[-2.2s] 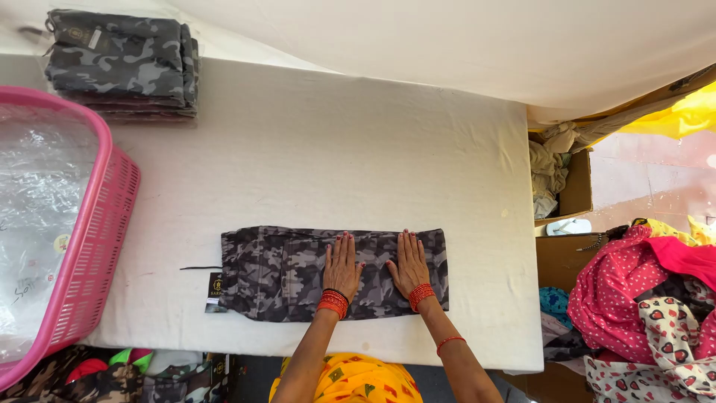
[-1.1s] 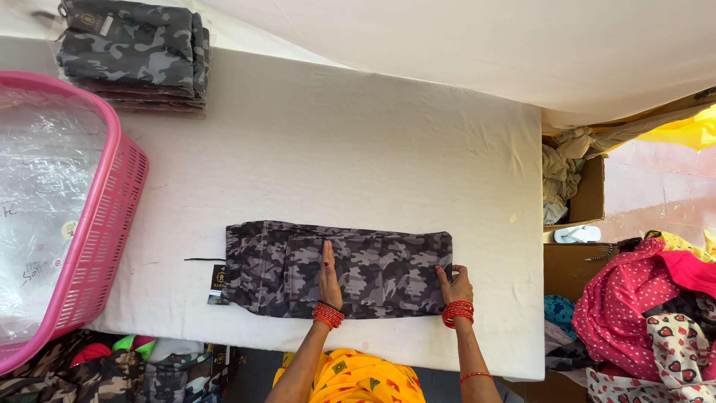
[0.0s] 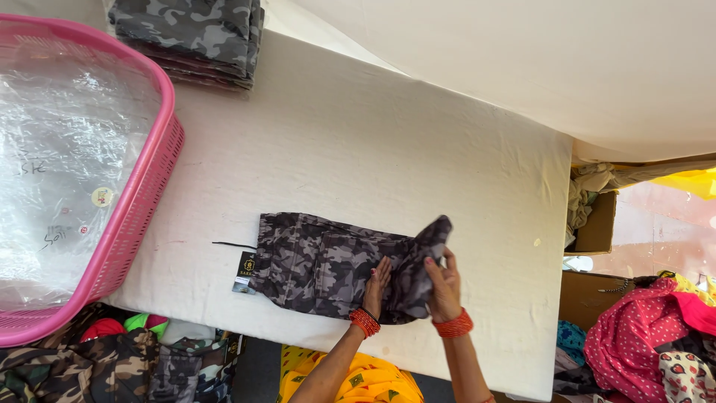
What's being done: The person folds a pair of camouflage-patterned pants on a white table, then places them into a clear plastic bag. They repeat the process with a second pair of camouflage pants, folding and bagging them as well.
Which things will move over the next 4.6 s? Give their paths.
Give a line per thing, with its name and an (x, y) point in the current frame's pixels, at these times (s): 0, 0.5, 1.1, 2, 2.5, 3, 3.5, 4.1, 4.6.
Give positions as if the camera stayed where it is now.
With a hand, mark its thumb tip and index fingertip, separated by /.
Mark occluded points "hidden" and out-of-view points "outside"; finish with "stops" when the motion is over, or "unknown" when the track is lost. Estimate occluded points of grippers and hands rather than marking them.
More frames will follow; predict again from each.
gray camouflage pants: (349, 269) (324, 257) (313, 251) (313, 261) (319, 259) (366, 236) (371, 236) stops
left hand: (373, 270)/(384, 255) (340, 292)/(350, 292) (333, 315)/(344, 323) (282, 234)/(273, 212) (291, 244)/(264, 229) (344, 274)/(332, 277) (345, 278)/(339, 285) (334, 276)/(340, 272) (330, 285)/(345, 285)
right hand: (428, 262)/(435, 247) (283, 240)/(297, 221) (264, 241)/(282, 217) (357, 256)/(375, 236) (359, 281)/(383, 268) (411, 210)/(411, 194) (379, 306)/(389, 287) (362, 348)/(355, 337) (369, 344)/(359, 339)

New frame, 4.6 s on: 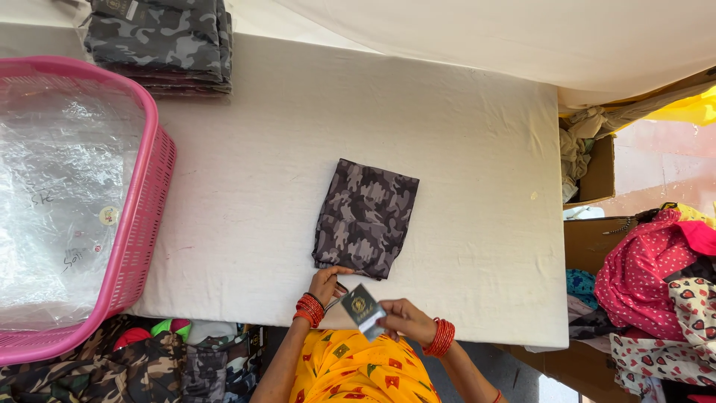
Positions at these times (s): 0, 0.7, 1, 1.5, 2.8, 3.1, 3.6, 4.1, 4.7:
clear plastic bag: hidden hidden hidden hidden (87, 147) (278, 197) (241, 194) (249, 193) (270, 203)
left hand: (335, 274)/(350, 271) (319, 264)/(320, 255) (324, 265)/(326, 256) (289, 256)/(288, 244) (151, 202)/(161, 180) (271, 240)/(265, 243) (269, 229)/(268, 209) (309, 224)/(290, 215) (313, 240)/(318, 235)
right hand: (378, 321)/(369, 318) (382, 229)/(391, 223) (371, 222)/(388, 212) (365, 218)/(374, 208) (412, 252)/(423, 249) (395, 240)/(415, 238) (389, 241)/(412, 236) (383, 240)/(410, 237) (387, 247)/(406, 236)

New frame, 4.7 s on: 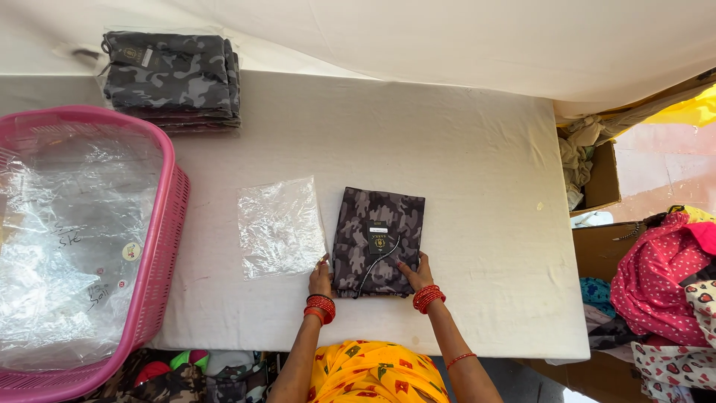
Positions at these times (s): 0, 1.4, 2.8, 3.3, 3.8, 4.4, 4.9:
gray camouflage pants: (378, 242) (383, 231) (421, 246) (420, 246) (411, 242) (382, 259) (373, 264)
left hand: (325, 261)/(329, 255) (320, 250)/(320, 248) (332, 263)/(330, 256) (340, 274)/(336, 266) (335, 266)/(343, 257) (332, 262)/(333, 247) (329, 248)/(332, 246)
right hand: (397, 262)/(415, 251) (363, 265)/(384, 246) (423, 277)/(435, 267) (424, 281)/(434, 269) (422, 281)/(428, 267) (415, 307)/(413, 291) (406, 306)/(403, 292)

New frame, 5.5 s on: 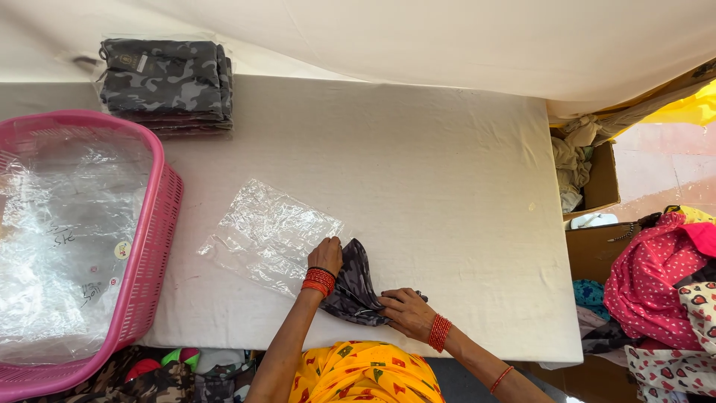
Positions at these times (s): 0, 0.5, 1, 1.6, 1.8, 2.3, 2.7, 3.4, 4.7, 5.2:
gray camouflage pants: (356, 289) (360, 272) (361, 260) (316, 227) (323, 234) (328, 235) (330, 222) (330, 222) (331, 227) (331, 230)
clear plastic bag: (272, 236) (287, 220) (331, 223) (329, 231) (328, 236) (332, 237) (333, 225) (337, 228) (337, 234) (337, 238)
left hand: (338, 247)/(336, 246) (356, 254)/(358, 246) (390, 279)/(393, 268) (386, 282)/(391, 271) (383, 279)/(388, 264) (386, 292)/(391, 273) (388, 276)/(396, 251) (378, 279)/(382, 264) (361, 323)/(360, 305) (345, 302)/(342, 300)
right hand: (389, 325)/(382, 314) (394, 299)/(388, 286) (389, 305)/(387, 290) (339, 261)/(338, 239) (351, 252)/(362, 224) (374, 263)/(384, 247) (366, 262)/(372, 244) (355, 264)/(352, 250) (380, 280)/(376, 256) (396, 241)/(402, 228)

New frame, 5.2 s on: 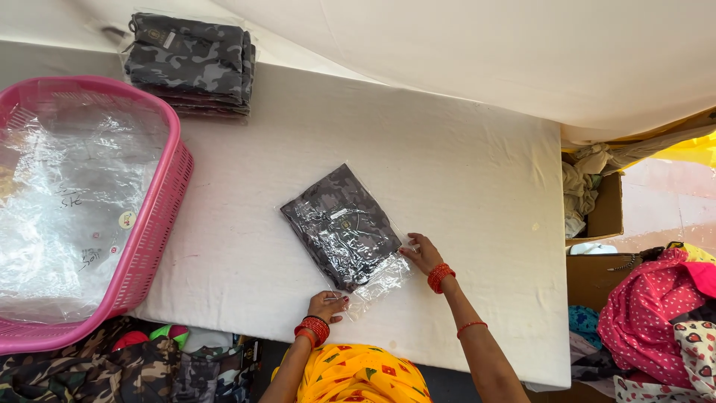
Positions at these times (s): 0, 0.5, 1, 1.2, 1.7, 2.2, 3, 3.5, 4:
gray camouflage pants: (341, 226) (348, 230) (343, 230) (345, 229) (334, 238) (333, 245) (329, 257) (326, 254) (253, 175)
clear plastic bag: (346, 235) (350, 239) (346, 239) (346, 233) (334, 242) (331, 247) (330, 259) (326, 255) (253, 176)
left hand: (346, 299)/(343, 296) (322, 304)/(322, 293) (323, 300)/(318, 289) (314, 296)/(307, 277) (286, 282)/(276, 279) (267, 268)/(247, 257) (302, 278)/(283, 281) (308, 279)/(279, 259) (263, 208)/(257, 184)
right hand: (404, 245)/(412, 234) (404, 282)/(410, 269) (401, 277)/(409, 266) (405, 277)/(411, 266) (373, 310)/(370, 305) (329, 324)/(325, 321) (378, 223)/(382, 210) (373, 235)/(377, 223) (337, 190)/(337, 185)

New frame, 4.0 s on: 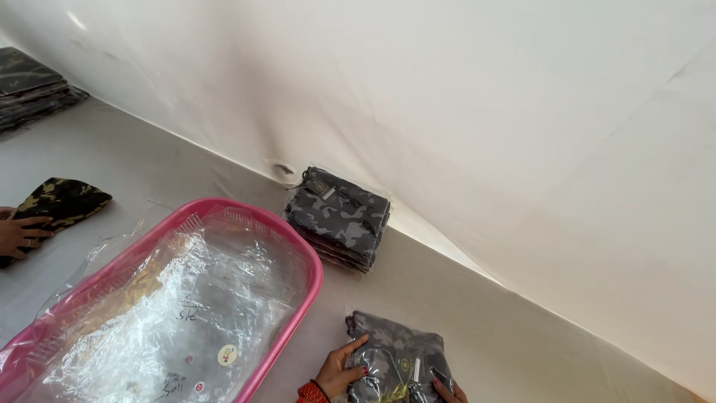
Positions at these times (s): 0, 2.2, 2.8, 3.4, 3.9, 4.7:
gray camouflage pants: (399, 364) (361, 214) stops
clear plastic bag: (399, 365) (361, 214) stops
left hand: (364, 371)/(365, 338) (180, 306)/(182, 302) outside outside outside outside
right hand: (434, 371)/(433, 362) outside outside outside outside outside

